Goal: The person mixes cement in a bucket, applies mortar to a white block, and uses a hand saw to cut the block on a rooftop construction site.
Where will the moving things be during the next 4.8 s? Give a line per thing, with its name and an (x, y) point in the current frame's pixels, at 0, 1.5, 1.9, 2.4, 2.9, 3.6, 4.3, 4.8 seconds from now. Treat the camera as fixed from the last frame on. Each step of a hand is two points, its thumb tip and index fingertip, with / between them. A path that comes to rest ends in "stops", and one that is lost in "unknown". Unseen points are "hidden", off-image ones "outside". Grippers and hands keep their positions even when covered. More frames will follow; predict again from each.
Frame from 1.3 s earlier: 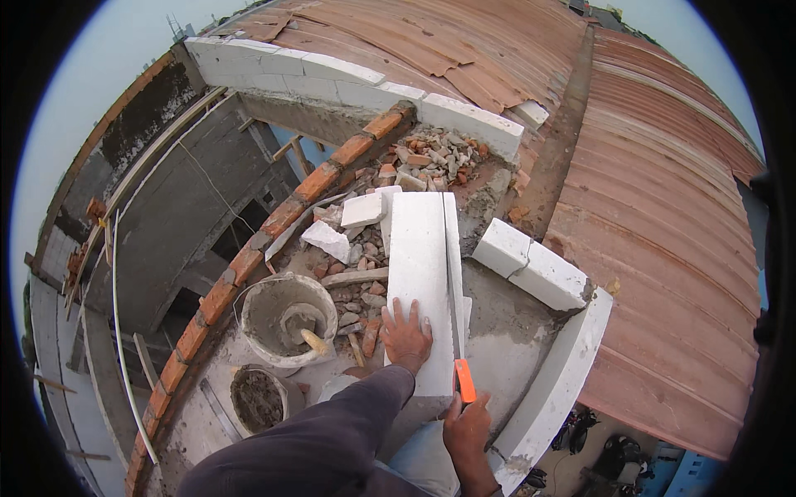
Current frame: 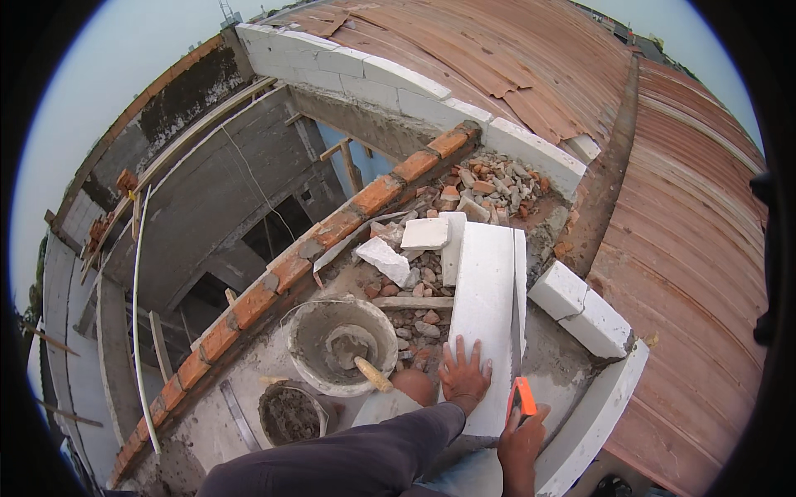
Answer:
hand saw with orange handle: (519, 363) (509, 427) (512, 419) (510, 445) (499, 458) (524, 352) (502, 435) (498, 450)
right hand: (517, 407)/(532, 404) (497, 471)/(517, 468) (494, 461)/(514, 461) (494, 486)/(517, 485) outside (502, 405)/(520, 406) (484, 488)/(500, 490) outside

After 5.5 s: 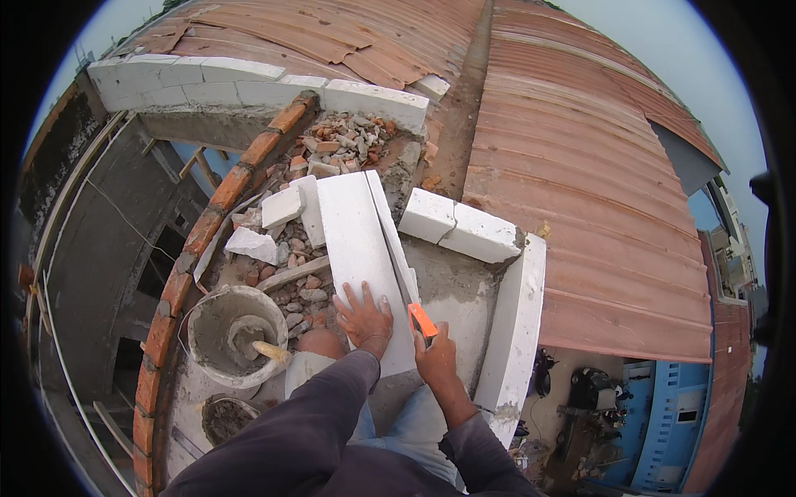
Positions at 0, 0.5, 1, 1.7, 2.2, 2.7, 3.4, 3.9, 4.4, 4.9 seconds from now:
hand saw with orange handle: (405, 290) (416, 314) (410, 293) (415, 291) (410, 298) (411, 319) (401, 278) (393, 257) (393, 260) (401, 281)
large white concrete block: (366, 267) (366, 267) (366, 267) (372, 263) (376, 266) (377, 280) (367, 276) stops
left hand: (381, 301)/(362, 284) (387, 297)/(366, 282) (384, 297)/(365, 280) (378, 293)/(346, 284) (374, 318)/(368, 335) (391, 307)/(373, 286) stops
right hand: (419, 345)/(437, 340) (435, 375)/(449, 370) (421, 354)/(440, 347) (423, 349)/(443, 343) (428, 348)/(447, 342) (427, 361)/(446, 357) (417, 328)/(436, 322) (406, 303)/(426, 297) (407, 308)/(424, 303) (416, 333)/(436, 325)

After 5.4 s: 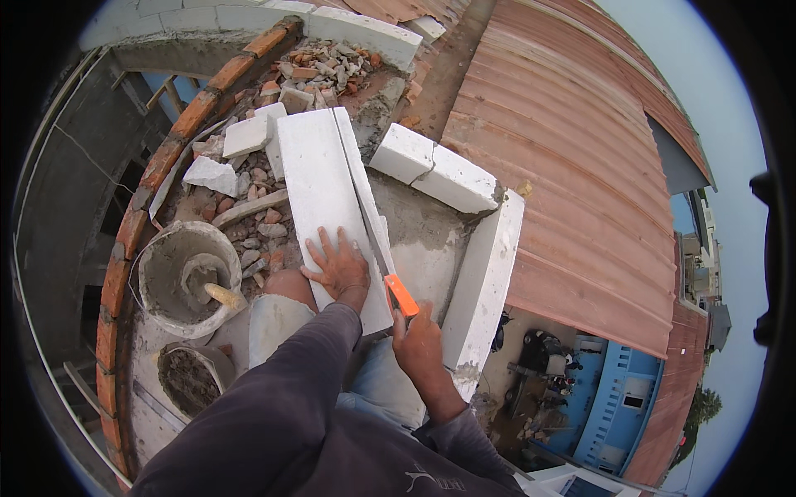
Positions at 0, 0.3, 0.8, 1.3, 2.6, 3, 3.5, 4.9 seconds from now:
hand saw with orange handle: (379, 257) (379, 254) (377, 247) (378, 255) (410, 377) (401, 375) (403, 378) (399, 346)
left hand: (353, 245)/(340, 229) (352, 245)/(339, 228) (352, 244)/(339, 227) (352, 244)/(339, 226) (355, 248)/(343, 225) (346, 263)/(328, 240) (346, 262)/(327, 239) (353, 270)/(334, 245)
right hand: (398, 325)/(418, 319) (400, 319)/(418, 312) (396, 305)/(414, 300) (395, 319)/(412, 313) (415, 404)/(420, 396) (406, 428)/(413, 417) (405, 428)/(411, 420) (411, 408)/(416, 407)

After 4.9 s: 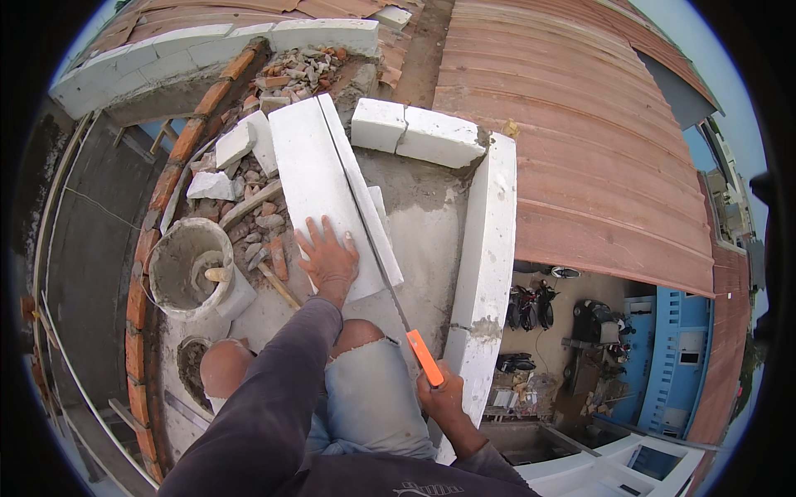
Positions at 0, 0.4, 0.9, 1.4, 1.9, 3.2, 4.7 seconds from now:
hand saw with orange handle: (398, 306) (377, 256) (385, 273) (398, 304) (392, 292) (376, 242) (380, 251)
right hand: (422, 375)/(427, 373) (404, 332)/(412, 330) (411, 352)/(416, 350) (424, 383)/(427, 383) (417, 366)/(420, 365) (398, 312)/(404, 313) (402, 320)/(406, 321)

